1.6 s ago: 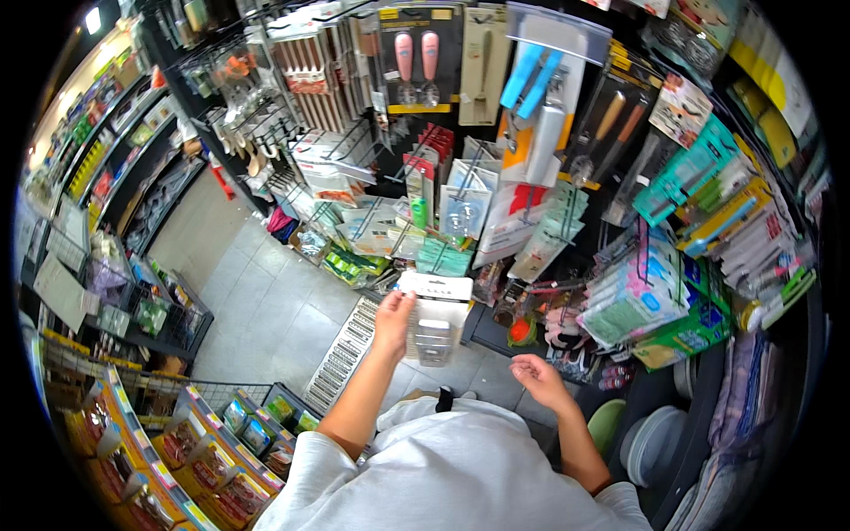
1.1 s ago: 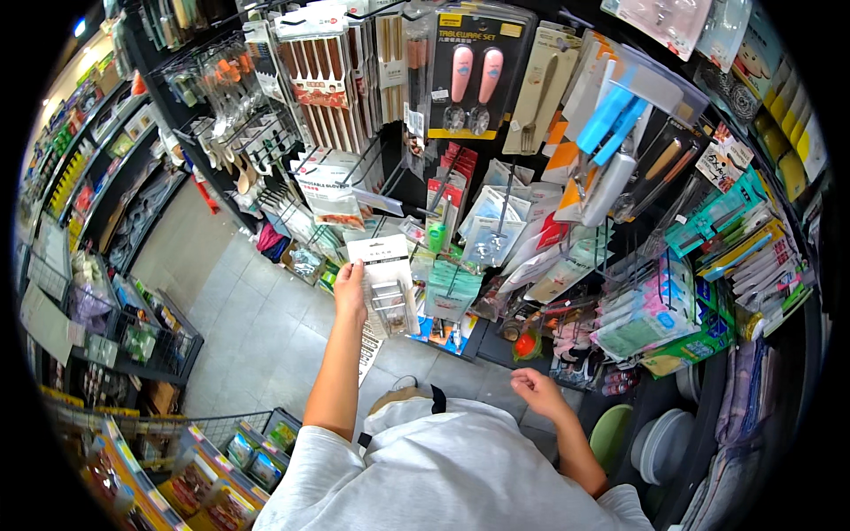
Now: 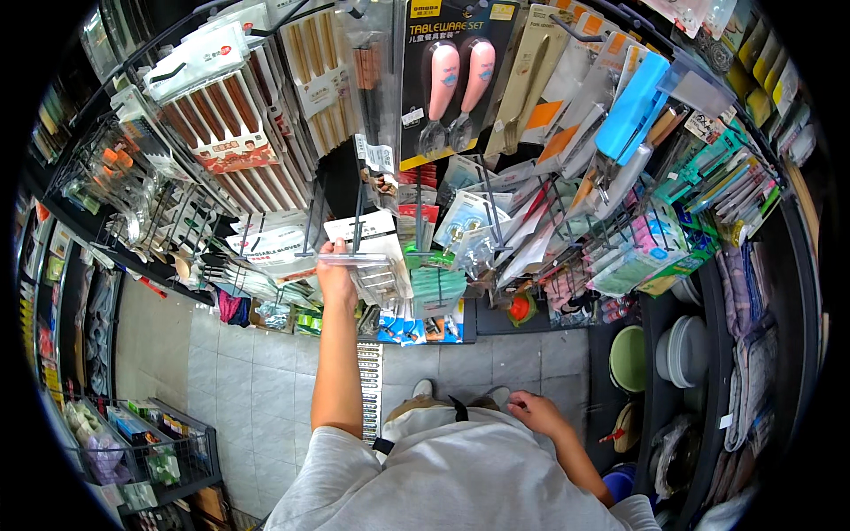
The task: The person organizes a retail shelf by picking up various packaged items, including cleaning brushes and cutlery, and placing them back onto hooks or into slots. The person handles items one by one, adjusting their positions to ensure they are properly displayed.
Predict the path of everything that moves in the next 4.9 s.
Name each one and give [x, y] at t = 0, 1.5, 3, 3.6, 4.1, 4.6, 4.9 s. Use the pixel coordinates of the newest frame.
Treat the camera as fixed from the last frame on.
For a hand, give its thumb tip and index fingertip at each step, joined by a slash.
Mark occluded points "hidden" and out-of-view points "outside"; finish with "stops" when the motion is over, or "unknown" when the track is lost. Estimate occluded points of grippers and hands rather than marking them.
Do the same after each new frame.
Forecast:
bunch of plastic-wrapped cutlery cases: hidden [770, 412] [766, 381] [680, 371] [717, 368] [697, 362] [735, 346]
left hand: [337, 239]/[341, 239] [584, 389]/[581, 382] [560, 394]/[554, 388] [671, 373]/[660, 371] [684, 381]/[675, 376] [684, 374]/[681, 366] [709, 362]/[701, 349]
right hand: [510, 409]/[514, 399] [753, 410]/[762, 415] [752, 392]/[756, 393] [665, 400]/[669, 381] [699, 392]/[699, 378] [672, 394]/[674, 376] [712, 369]/[712, 351]

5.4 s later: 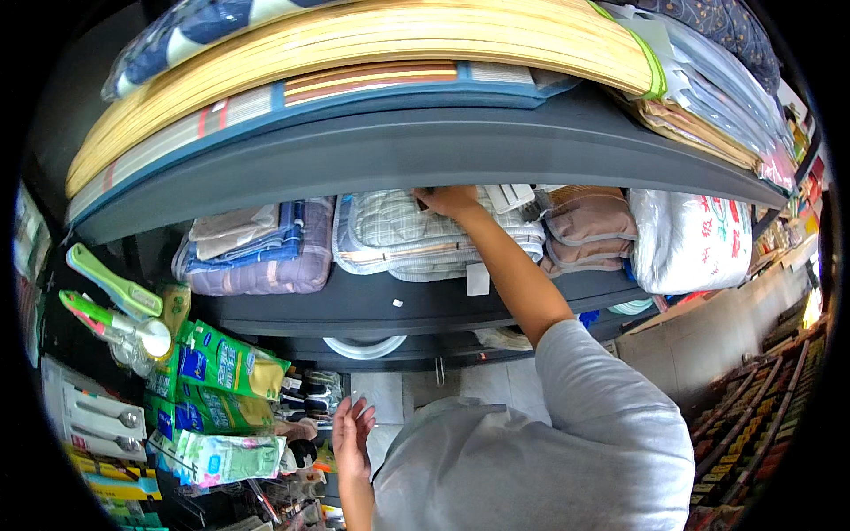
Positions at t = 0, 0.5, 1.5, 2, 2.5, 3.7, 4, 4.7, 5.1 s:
green-handled dish brush: [121, 324] [121, 324] [121, 324] [120, 323] [121, 348] [148, 344] [169, 372] [332, 440] [339, 473]
green-handled dish brush: [97, 335] [97, 335] [97, 335] [97, 335] [94, 350] [108, 336] [134, 371] [322, 444] [330, 487]
pink-handled steel wool scrubber: [106, 333] [106, 333] [106, 333] [107, 338] [108, 362] hidden hidden [348, 449] [343, 488]
left hand: [343, 417]/[348, 401] [351, 430]/[356, 419] [359, 447]/[364, 436] [334, 493]/[337, 484] [231, 427]/[199, 416] [103, 317]/[93, 328] [122, 356]/[111, 356] [297, 434]/[308, 428] [329, 481]/[331, 471]
right hand: [424, 184]/[438, 159] [455, 196]/[474, 181] [419, 214]/[417, 197] [97, 331]/[96, 281] [77, 318]/[74, 309] [99, 294]/[99, 318] [121, 333]/[122, 357] [293, 430]/[308, 446] [317, 459]/[324, 469]

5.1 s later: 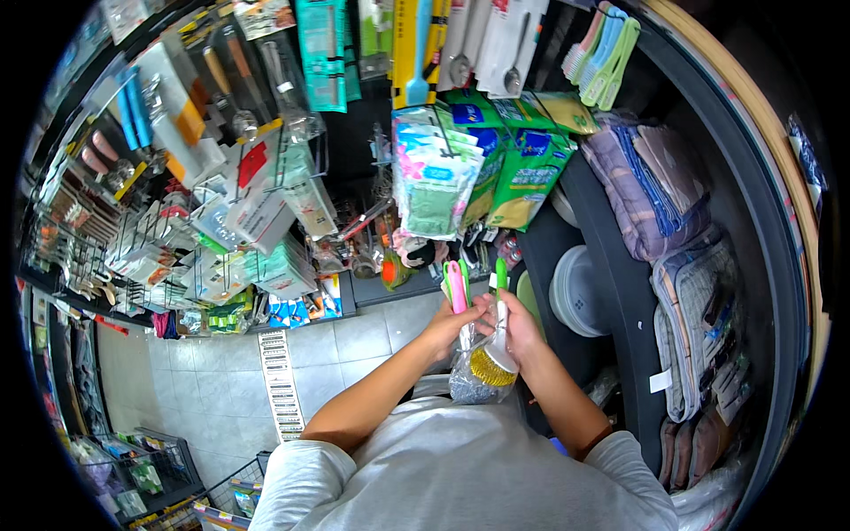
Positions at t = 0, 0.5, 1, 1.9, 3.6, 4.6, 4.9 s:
green-handled dish brush: [501, 316] [417, 295] [353, 228] [324, 285] [337, 148] stops
green-handled dish brush: [453, 303] [350, 307] [274, 363] [302, 284] [337, 262] [347, 185] [345, 167]
pink-handled steel wool scrubber: [464, 319] [364, 318] [282, 378] [316, 326] [326, 325] [305, 348] [321, 321]
left hand: [484, 307]/[485, 304] [360, 302]/[362, 299] [266, 360]/[268, 355] [317, 298]/[315, 283] [325, 287]/[317, 276] [300, 316]/[292, 308] [315, 287]/[310, 277]
right hand: [503, 290]/[487, 298] [418, 270]/[403, 281] [341, 225]/[341, 229] [333, 303]/[330, 303] [351, 293]/[352, 297] [348, 211]/[349, 211] [350, 252]/[350, 243]

